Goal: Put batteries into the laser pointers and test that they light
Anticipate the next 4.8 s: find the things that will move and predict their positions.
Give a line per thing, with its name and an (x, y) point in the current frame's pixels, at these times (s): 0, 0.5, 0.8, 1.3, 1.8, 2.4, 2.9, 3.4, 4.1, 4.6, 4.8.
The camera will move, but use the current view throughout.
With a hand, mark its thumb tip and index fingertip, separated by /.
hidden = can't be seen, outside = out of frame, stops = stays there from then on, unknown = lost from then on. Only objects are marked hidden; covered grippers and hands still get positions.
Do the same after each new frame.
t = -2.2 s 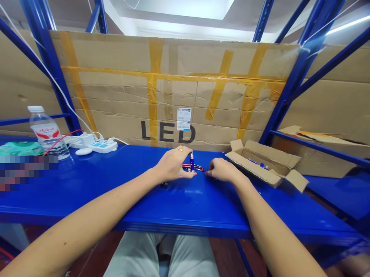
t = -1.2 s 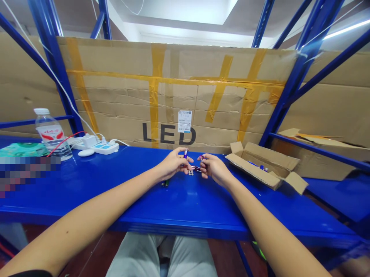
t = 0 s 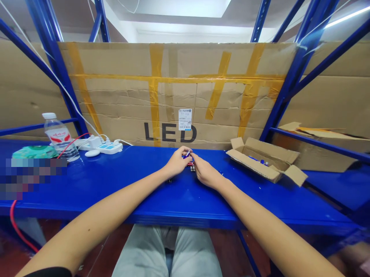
blue laser pointer: (187, 155) (191, 152) (192, 155) (191, 156) (189, 156) (193, 156) (194, 155) (197, 154) stops
left hand: (192, 158)/(192, 152) (191, 154)/(192, 154) (192, 160)/(194, 157) (193, 160)/(192, 154) (191, 158)/(189, 156) (188, 157)/(188, 155) (184, 147)/(188, 151) (169, 138)/(182, 146) stops
right hand: (193, 165)/(186, 154) (197, 161)/(191, 153) (198, 158)/(193, 151) (195, 158)/(191, 152) (195, 158)/(192, 152) (196, 160)/(196, 157) (197, 158)/(195, 156) (200, 156)/(198, 155) stops

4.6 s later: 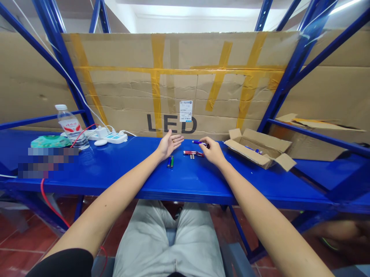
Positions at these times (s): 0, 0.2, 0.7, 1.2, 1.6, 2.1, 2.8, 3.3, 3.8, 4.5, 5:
blue laser pointer: (198, 142) (199, 142) (199, 142) (199, 142) (202, 139) (202, 140) (201, 140) (202, 141) (194, 147) (191, 147) (191, 150)
left hand: (171, 128)/(183, 134) (170, 128)/(183, 134) (171, 128)/(183, 135) (172, 128)/(184, 135) (170, 128)/(183, 134) (171, 128)/(182, 135) (171, 128)/(183, 134) (172, 128)/(183, 135) (191, 151)/(194, 149) (187, 147)/(187, 147) (186, 150)/(187, 150)
right hand: (200, 144)/(199, 143) (201, 144)/(200, 144) (201, 143)/(200, 143) (200, 144)/(200, 143) (203, 142)/(200, 140) (203, 142)/(200, 141) (204, 142)/(200, 141) (204, 142)/(201, 140) (195, 149)/(195, 145) (200, 149)/(196, 149) (198, 149)/(197, 151)

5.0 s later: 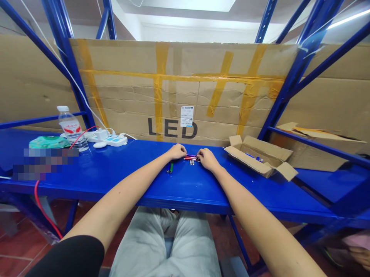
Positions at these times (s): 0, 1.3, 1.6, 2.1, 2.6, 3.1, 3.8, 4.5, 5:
green laser pointer: (171, 168) (171, 168) (173, 168) (181, 164) hidden hidden (182, 162) hidden hidden
left hand: (186, 155)/(187, 155) (172, 160)/(173, 161) (173, 161)/(173, 161) (184, 168)/(182, 164) (191, 163)/(192, 166) (183, 164)/(187, 165) (179, 164)/(182, 165) (193, 158)/(198, 158) (183, 162)/(187, 162)
right hand: (198, 155)/(197, 157) (180, 171)/(171, 166) (180, 170)/(173, 167) (196, 164)/(195, 164) (200, 156)/(200, 155) (199, 156)/(198, 153) (195, 161)/(195, 159) (195, 161)/(194, 162) (196, 161)/(192, 159)

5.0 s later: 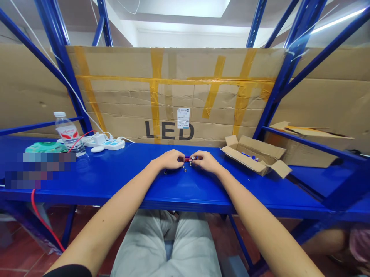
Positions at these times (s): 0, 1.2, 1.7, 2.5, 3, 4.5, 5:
green laser pointer: hidden hidden hidden hidden (181, 151) (194, 158) (193, 156)
left hand: (181, 163)/(184, 164) (184, 160)/(187, 162) (182, 166)/(183, 167) (186, 163)/(189, 162) (187, 153)/(188, 154) (192, 156)/(190, 158) (192, 154)/(190, 156)

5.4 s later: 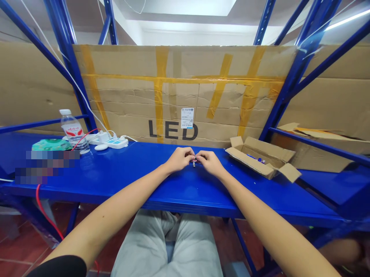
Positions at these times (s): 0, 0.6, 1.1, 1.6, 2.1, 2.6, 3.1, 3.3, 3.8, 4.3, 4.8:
green laser pointer: (196, 158) (197, 158) (200, 156) (197, 155) (198, 158) (202, 164) (205, 166) (204, 161) (185, 152) stops
green pointer end cap: hidden hidden hidden hidden hidden hidden hidden hidden (214, 167) (210, 166) (205, 165)
left hand: (194, 157)/(194, 159) (194, 158)/(194, 160) (199, 156)/(193, 157) (198, 155)/(194, 155) (196, 158)/(193, 159) (196, 162)/(199, 165) (197, 164)/(198, 167) (196, 160)/(198, 162) (187, 143)/(185, 144) stops
right hand: (197, 157)/(196, 161) (195, 157)/(197, 163) (201, 157)/(200, 156) (198, 156)/(194, 156) (197, 159)/(194, 160) (198, 163)/(199, 167) (202, 165)/(204, 168) (200, 155)/(200, 162) (212, 162)/(216, 165) (209, 168)/(211, 164) (205, 165)/(208, 167)

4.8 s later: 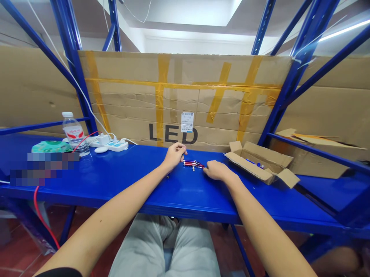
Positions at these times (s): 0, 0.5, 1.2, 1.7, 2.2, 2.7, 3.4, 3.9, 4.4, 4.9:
green laser pointer: (183, 155) (189, 158) (191, 157) (192, 155) (193, 154) (192, 156) (194, 155) (198, 152) stops
green pointer end cap: (204, 169) (197, 157) (195, 156) (195, 155) (198, 154) hidden hidden hidden hidden hidden
left hand: (186, 147)/(186, 149) (195, 158)/(195, 158) (193, 156)/(192, 160) (193, 159)/(192, 155) (191, 153)/(188, 153) (189, 153)/(187, 152) (192, 157)/(189, 152) (171, 138)/(184, 145) stops
right hand: (204, 170)/(207, 171) (195, 157)/(197, 159) (195, 159)/(189, 154) (196, 159)/(191, 155) (200, 156)/(196, 153) (196, 160)/(196, 160) (196, 159)/(192, 155) (200, 155)/(197, 153) stops

